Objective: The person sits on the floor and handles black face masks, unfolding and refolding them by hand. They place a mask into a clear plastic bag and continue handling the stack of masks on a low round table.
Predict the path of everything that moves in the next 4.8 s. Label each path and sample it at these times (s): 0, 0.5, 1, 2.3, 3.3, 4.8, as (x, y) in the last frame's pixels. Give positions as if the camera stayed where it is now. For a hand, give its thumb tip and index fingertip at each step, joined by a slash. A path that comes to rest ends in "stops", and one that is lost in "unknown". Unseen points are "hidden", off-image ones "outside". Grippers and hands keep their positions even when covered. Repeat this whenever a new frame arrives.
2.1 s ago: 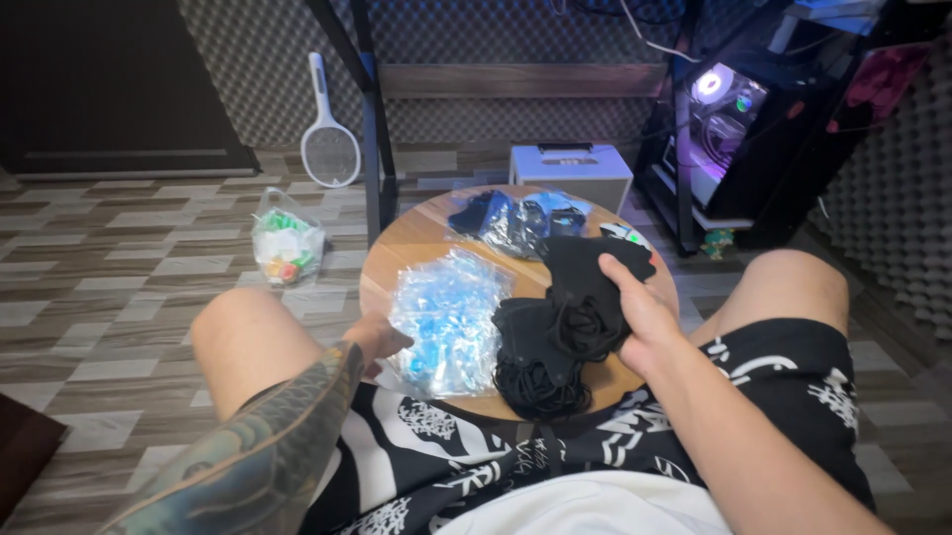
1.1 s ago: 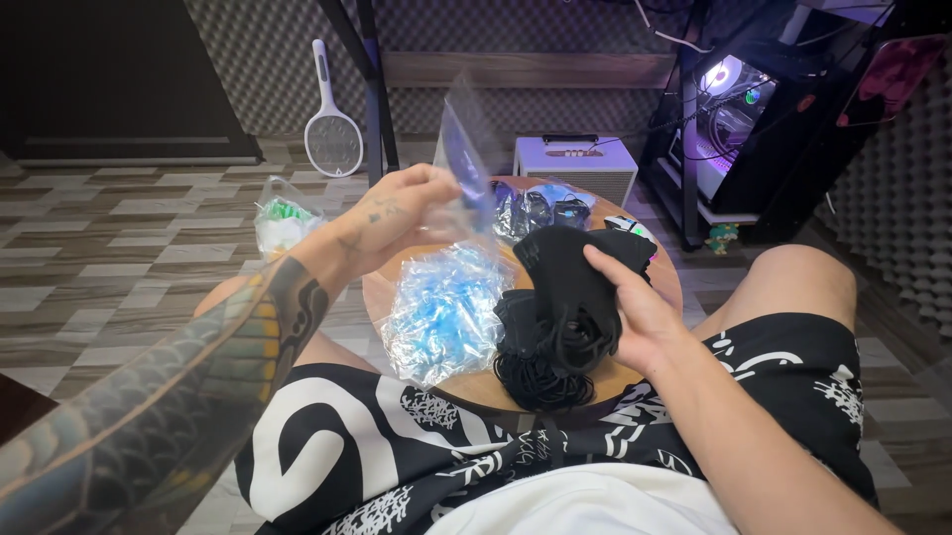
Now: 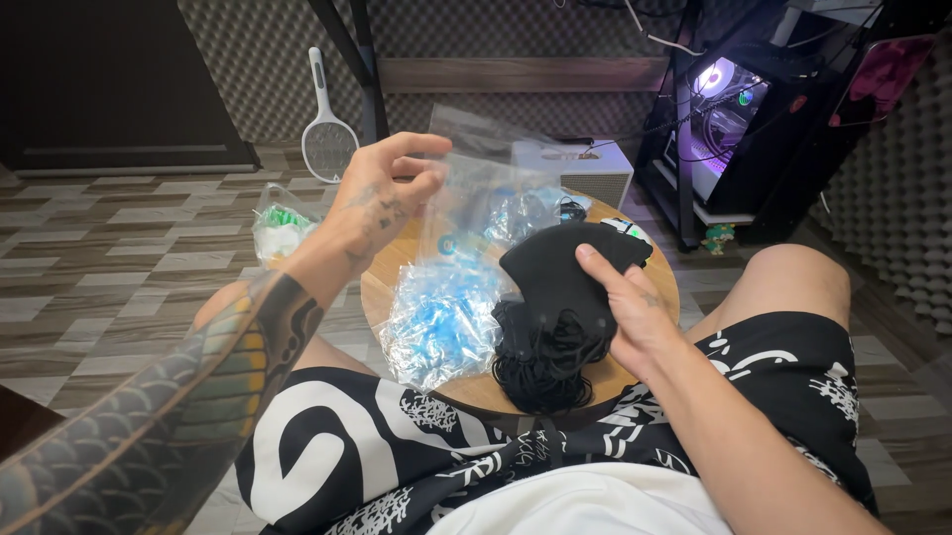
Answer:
stack of black face masks: (562, 279) (604, 245) (579, 203) (511, 319) (549, 261) (583, 144)
clear plastic bag: (483, 190) (465, 200) (484, 233) (500, 307) (552, 246) (569, 118)
left hand: (441, 180)/(451, 145) (459, 197)/(473, 140) (486, 226)/(522, 167) (540, 272)/(543, 165) (561, 219)/(548, 223) (562, 134)/(552, 121)
right hand: (577, 250)/(579, 256) (611, 200)/(620, 192) (561, 186)/(559, 168) (536, 294)/(536, 301) (553, 232)/(550, 226) (696, 191)/(624, 180)

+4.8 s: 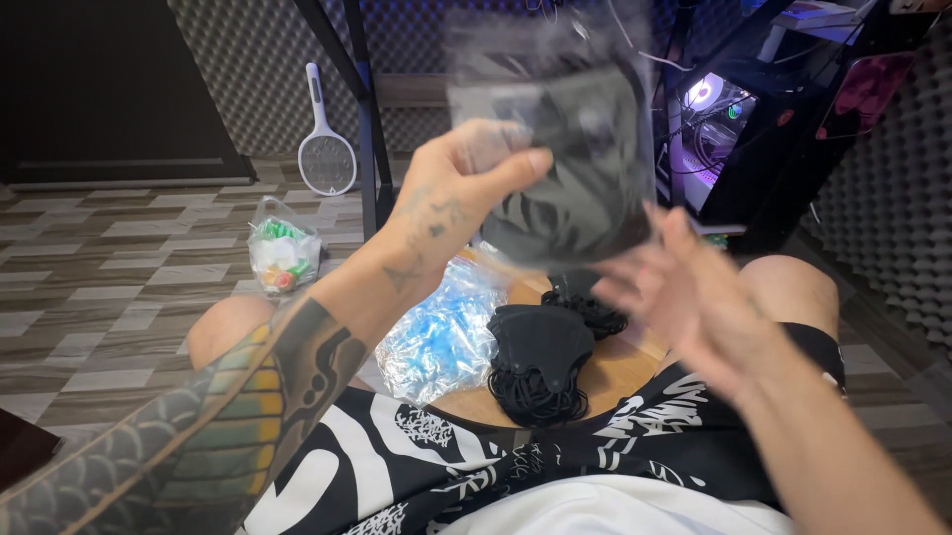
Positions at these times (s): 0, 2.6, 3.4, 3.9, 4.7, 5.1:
black face mask: (537, 336) (537, 336) (532, 324) (544, 306) (469, 276) (469, 279)
left hand: (544, 158)/(536, 144) (461, 296)/(461, 300) (467, 308)/(469, 303) (469, 308)/(471, 300) (466, 271)/(470, 279) (465, 275)/(470, 276)
right hand: (674, 212)/(608, 199) (926, 311)/(905, 270) (567, 336)/(579, 316) (573, 295)/(573, 287) (565, 330)/(579, 310) (569, 334)/(583, 320)

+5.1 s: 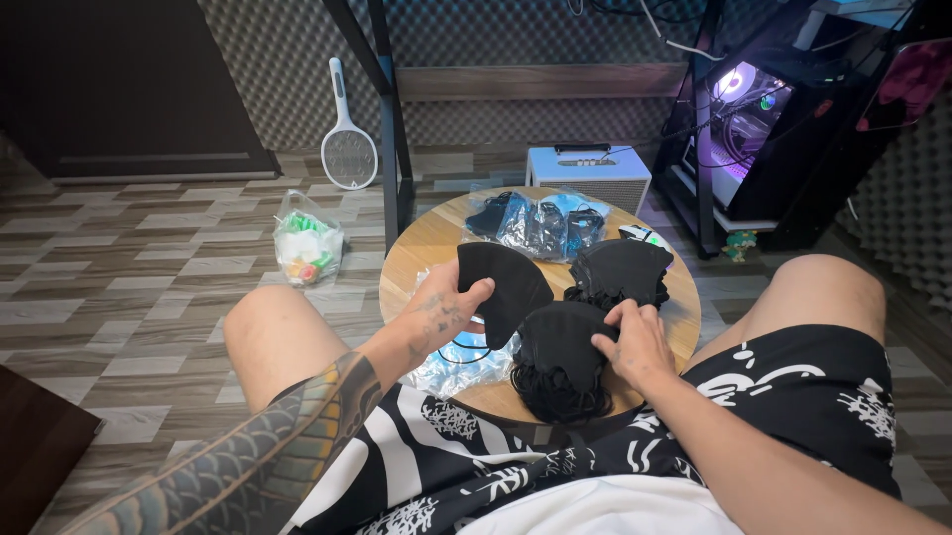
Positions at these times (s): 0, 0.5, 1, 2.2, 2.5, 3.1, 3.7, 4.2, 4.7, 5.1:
black face mask: (503, 287) (494, 287) (479, 278) (529, 293) (520, 289) (509, 288) (496, 287) (472, 285) (482, 294) (525, 289)
black face mask: (564, 336) (574, 322) (547, 282) (535, 294) (520, 289) hidden hidden hidden hidden hidden
black face mask: hidden hidden hidden hidden hidden (565, 335) (579, 314) (554, 293) (525, 290) (529, 284)
left hand: (496, 280)/(500, 280) (482, 276)/(480, 279) (476, 269)/(472, 275) (510, 289)/(498, 281) (515, 275)/(517, 288) (501, 275)/(506, 280) (487, 272)/(485, 281) (467, 275)/(466, 285) (515, 277)/(515, 295) (536, 265)/(541, 290)
right hand: (597, 338)/(612, 324) (613, 308)/(620, 304) (587, 272)/(590, 266) (574, 299)/(576, 289) (572, 284)/(570, 282) (589, 345)/(608, 320) (612, 296)/(618, 294) (598, 268)/(598, 260) (568, 271)/(569, 262) (571, 270)/(571, 259)

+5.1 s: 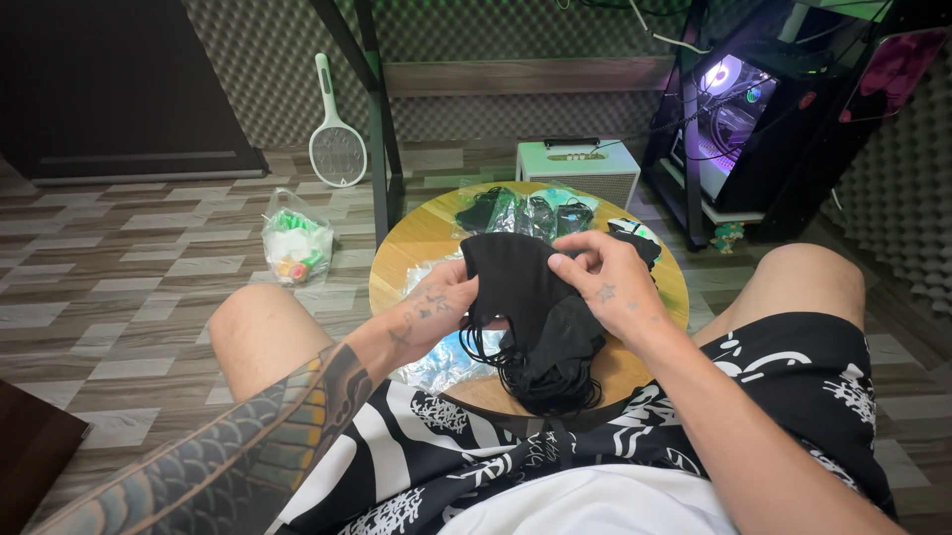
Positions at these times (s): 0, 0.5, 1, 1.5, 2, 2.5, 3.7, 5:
black face mask: (503, 282) (525, 280) (532, 281) (516, 278) (500, 274) (489, 276) (500, 283) (541, 277)
black face mask: hidden hidden hidden hidden (556, 330) (559, 322) (518, 279) hidden
left hand: (517, 258)/(524, 284) (520, 240)/(525, 272) (483, 224)/(504, 224) (509, 262)/(514, 278) (489, 262)/(497, 274) (476, 263)/(483, 272) (514, 261)/(516, 283) (491, 220)/(516, 214)
right hand: (555, 263)/(555, 252) (561, 244)/(549, 243) (561, 250)/(542, 243) (579, 238)/(562, 256) (583, 334)/(599, 313) (598, 319)/(600, 318) (567, 260)/(565, 244) (572, 242)/(554, 238)

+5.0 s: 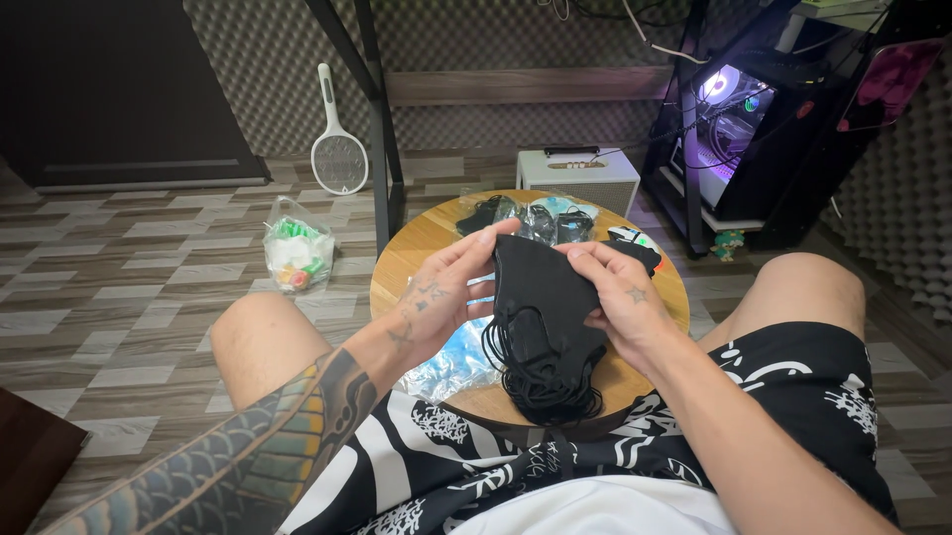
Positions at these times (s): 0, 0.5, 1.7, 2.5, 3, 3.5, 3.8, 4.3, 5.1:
black face mask: (541, 288) (519, 287) (477, 298) (515, 298) (533, 294) (541, 287) (535, 285) (504, 283) (497, 292)
black face mask: hidden hidden (575, 311) (527, 293) (536, 292) hidden hidden hidden hidden
left hand: (492, 233)/(516, 226) (505, 269)/(511, 283) (463, 280)/(463, 289) (518, 271)/(521, 302) (517, 257)/(529, 281) (496, 229)/(511, 227) (529, 257)/(535, 262) (496, 266)/(502, 279) (484, 275)/(491, 283)
right hand: (571, 254)/(554, 250) (581, 274)/(574, 279) (610, 289)/(609, 284) (559, 278)/(566, 276) (558, 260)/(549, 251) (566, 257)/(550, 250) (563, 252)/(551, 242) (569, 335)/(586, 312) (589, 319)/(599, 318)

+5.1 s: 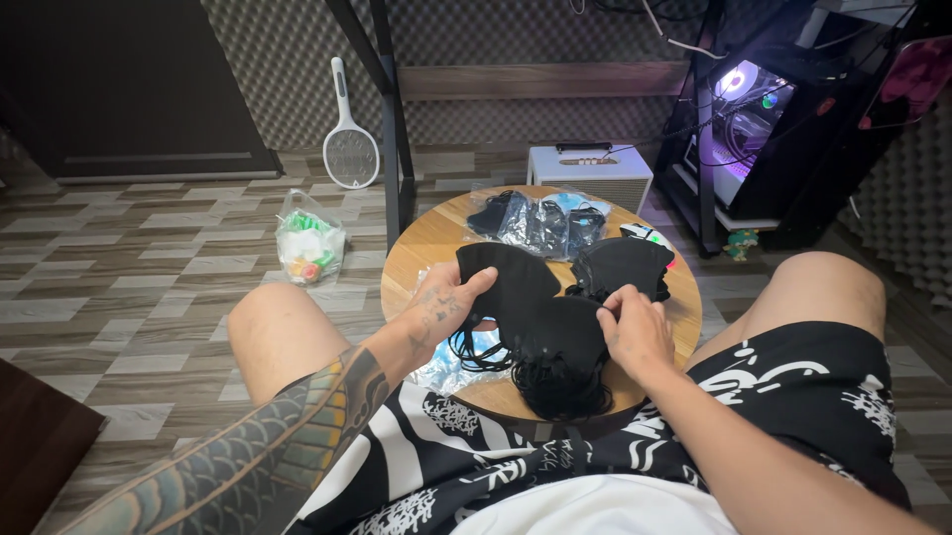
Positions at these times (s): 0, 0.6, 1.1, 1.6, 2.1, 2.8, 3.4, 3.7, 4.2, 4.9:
black face mask: (509, 284) (479, 280) (523, 279) (540, 274) (549, 274) (499, 273) (493, 279) (493, 278) (483, 285) (473, 279)
black face mask: (565, 331) (528, 281) (530, 272) (542, 273) hidden hidden hidden hidden hidden hidden
black face mask: hidden hidden hidden hidden hidden (560, 331) (560, 331) (563, 328) (583, 307) (544, 258)
left hand: (497, 266)/(503, 274) (496, 263)/(497, 283) (532, 249)/(536, 275) (528, 238)/(536, 267) (501, 212)/(527, 212) (501, 251)/(497, 265) (488, 259)/(489, 270) (489, 260)/(490, 270) (480, 263)/(479, 275) (495, 263)/(490, 276)
right hand: (601, 313)/(610, 312) (573, 266)/(575, 260) (569, 255)/(579, 258) (575, 237)/(560, 232) (579, 242)/(558, 242) (583, 308)/(591, 301) (589, 339)/(606, 316) (601, 324)/(611, 323) (616, 291)/(617, 283) (594, 245)/(594, 235)

